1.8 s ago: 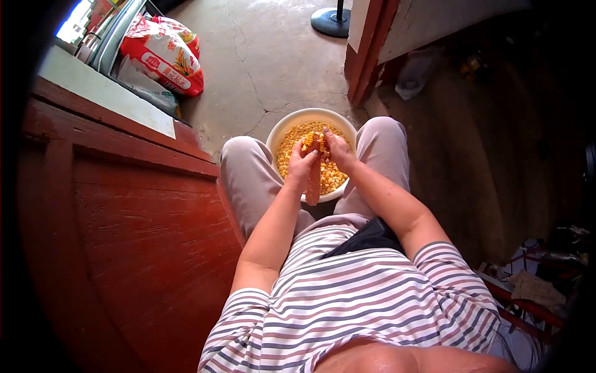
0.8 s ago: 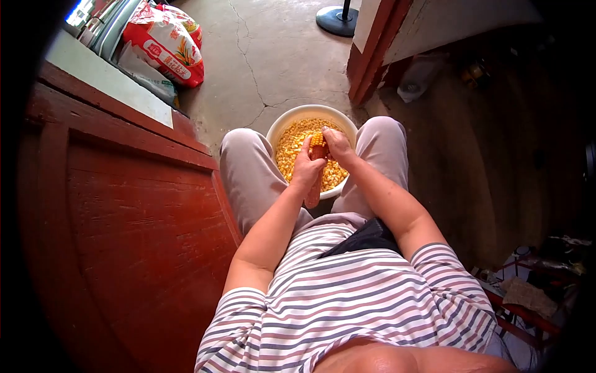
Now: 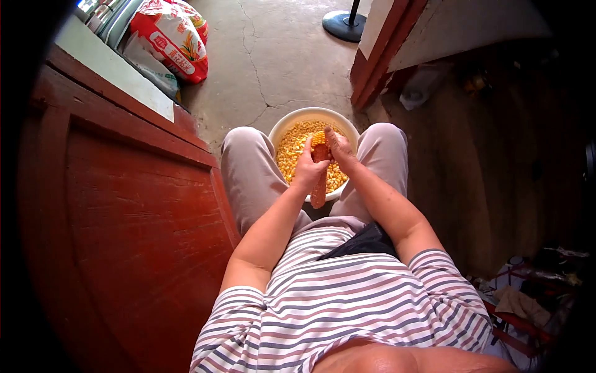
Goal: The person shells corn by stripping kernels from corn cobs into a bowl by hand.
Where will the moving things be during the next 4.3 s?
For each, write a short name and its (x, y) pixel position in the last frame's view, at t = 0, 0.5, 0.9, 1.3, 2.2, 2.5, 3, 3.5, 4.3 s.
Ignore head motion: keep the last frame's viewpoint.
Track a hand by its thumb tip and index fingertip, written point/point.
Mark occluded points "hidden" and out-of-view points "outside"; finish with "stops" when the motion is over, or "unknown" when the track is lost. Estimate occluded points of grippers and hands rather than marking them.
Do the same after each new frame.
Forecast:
left hand: (331, 161)/(313, 136) (332, 162)/(315, 137) (331, 164)/(319, 144) (334, 164)/(316, 144) (328, 166)/(315, 149) (330, 166)/(321, 154) (335, 169)/(328, 154) (336, 169)/(315, 148) (333, 170)/(309, 151)

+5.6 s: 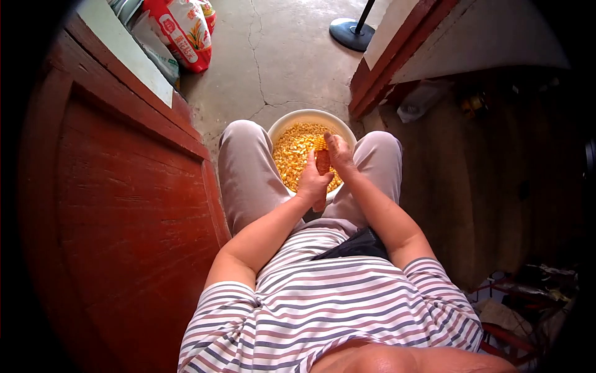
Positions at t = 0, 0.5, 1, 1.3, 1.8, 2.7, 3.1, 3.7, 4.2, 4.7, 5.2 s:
left hand: (331, 173)/(312, 150) (333, 174)/(315, 153) (334, 174)/(323, 161) (333, 172)/(318, 159) (334, 173)/(322, 159) (331, 170)/(322, 159) (332, 171)/(322, 157) (333, 171)/(319, 158) (332, 171)/(317, 157) (336, 175)/(325, 156) (337, 178)/(319, 157)

